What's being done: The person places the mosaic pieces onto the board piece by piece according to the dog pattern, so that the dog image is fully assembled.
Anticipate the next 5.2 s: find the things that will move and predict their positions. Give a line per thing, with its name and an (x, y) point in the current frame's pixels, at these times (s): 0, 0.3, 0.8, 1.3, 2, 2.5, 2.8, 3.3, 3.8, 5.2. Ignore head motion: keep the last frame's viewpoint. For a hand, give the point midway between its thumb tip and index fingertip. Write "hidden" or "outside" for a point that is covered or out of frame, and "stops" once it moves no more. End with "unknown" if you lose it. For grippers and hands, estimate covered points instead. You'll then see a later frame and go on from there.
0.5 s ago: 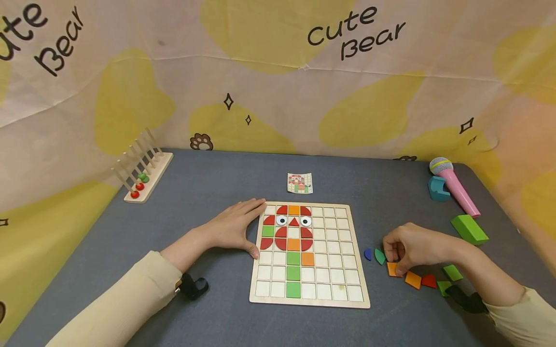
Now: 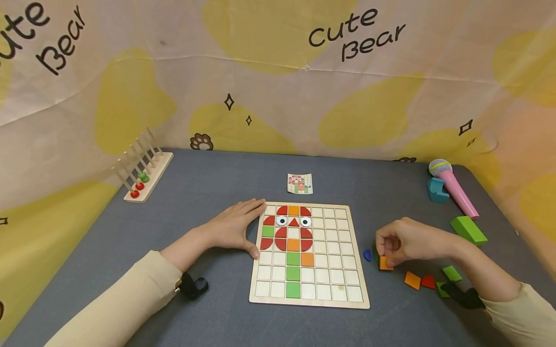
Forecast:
orange square tile: (386, 263) (365, 259) (332, 262) (310, 267) (308, 275) stops
orange square tile: (413, 280) (413, 280) (413, 280) (413, 280) (413, 280) (413, 280) (413, 280) (413, 280) (413, 280) (400, 272)
right hand: (382, 263) (359, 260) (327, 263) (307, 265) (304, 274) (304, 274) (308, 268) (343, 247) (391, 262) (400, 270)

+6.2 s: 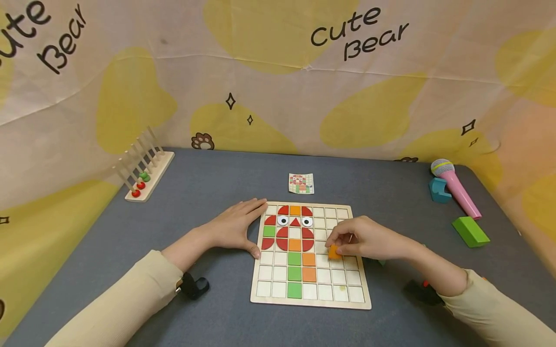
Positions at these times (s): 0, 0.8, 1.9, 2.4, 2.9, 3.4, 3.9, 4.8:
orange square tile: (334, 253) (323, 260) stops
orange square tile: (486, 286) (486, 286) (486, 286) (486, 286) (486, 286) (485, 284) (480, 278) (380, 248)
right hand: (329, 252) (319, 258) (344, 236) (417, 246) unknown

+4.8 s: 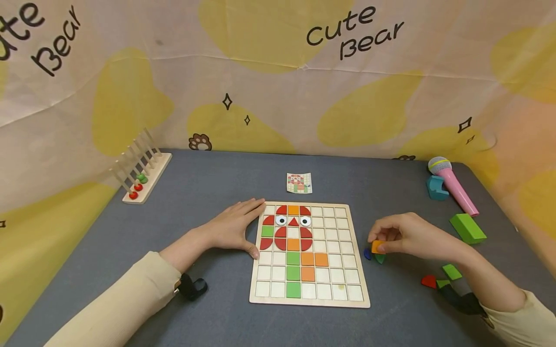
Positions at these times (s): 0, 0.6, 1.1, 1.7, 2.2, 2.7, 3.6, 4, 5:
orange square tile: (378, 247) (333, 262) (323, 271) stops
teal quarter-circle tile: (380, 257) (380, 257) (380, 257) (380, 257) (380, 257) (380, 257) (379, 255) (377, 251) (350, 246)
right hand: (371, 250) (327, 261) (320, 270) (322, 276) (321, 276) (347, 242) (374, 257) (374, 256) (342, 251)

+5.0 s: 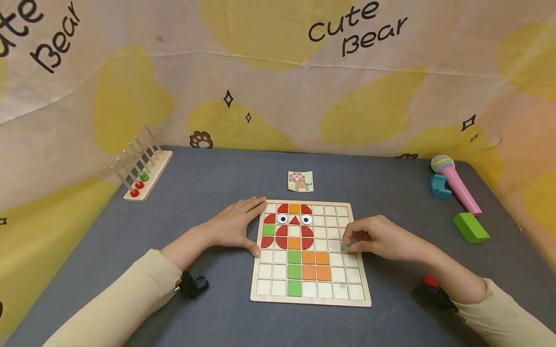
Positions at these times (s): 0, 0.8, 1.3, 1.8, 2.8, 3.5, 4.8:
teal quarter-circle tile: (351, 245) (338, 257) stops
green square tile: (423, 248) (423, 248) (423, 248) (423, 248) (423, 248) (422, 247) (360, 248)
right hand: (344, 250) (330, 256) (329, 261) (329, 257) (408, 231) (419, 249) (355, 249)

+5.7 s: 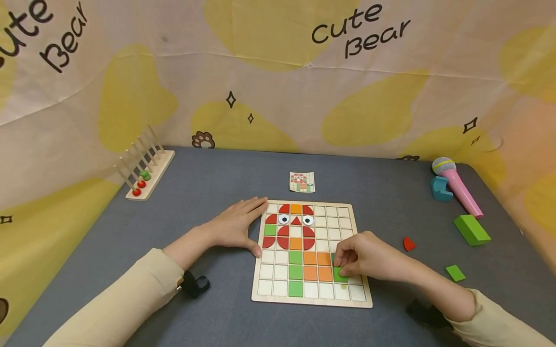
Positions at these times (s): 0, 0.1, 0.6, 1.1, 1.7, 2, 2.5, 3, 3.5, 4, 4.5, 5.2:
green square tile: (455, 273) (455, 273) (455, 273) (455, 273) (455, 273) (455, 273) (455, 272) (454, 273) (455, 274) (456, 276) (452, 274) (414, 248)
right hand: (336, 274) (336, 274) (335, 275) (352, 250) (415, 239) (446, 263) (457, 274) (455, 271) (458, 277) (455, 273) (455, 277) (411, 249)

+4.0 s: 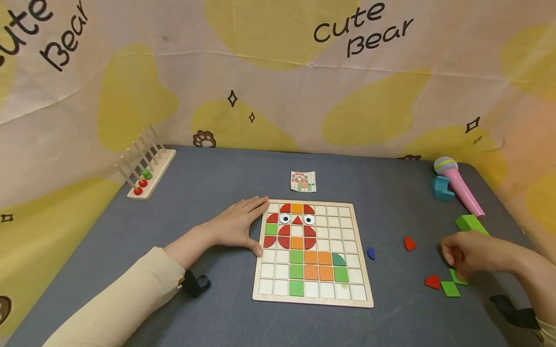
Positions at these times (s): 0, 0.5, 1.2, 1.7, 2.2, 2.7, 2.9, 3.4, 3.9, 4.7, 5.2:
green square tile: (457, 277) (453, 275) (415, 248) (361, 260) (345, 280) (343, 290) stops
right hand: (456, 274) (456, 277) (412, 249) (356, 259) (342, 280) (340, 289) (340, 290) (339, 290) (349, 264) (407, 244) (407, 245)

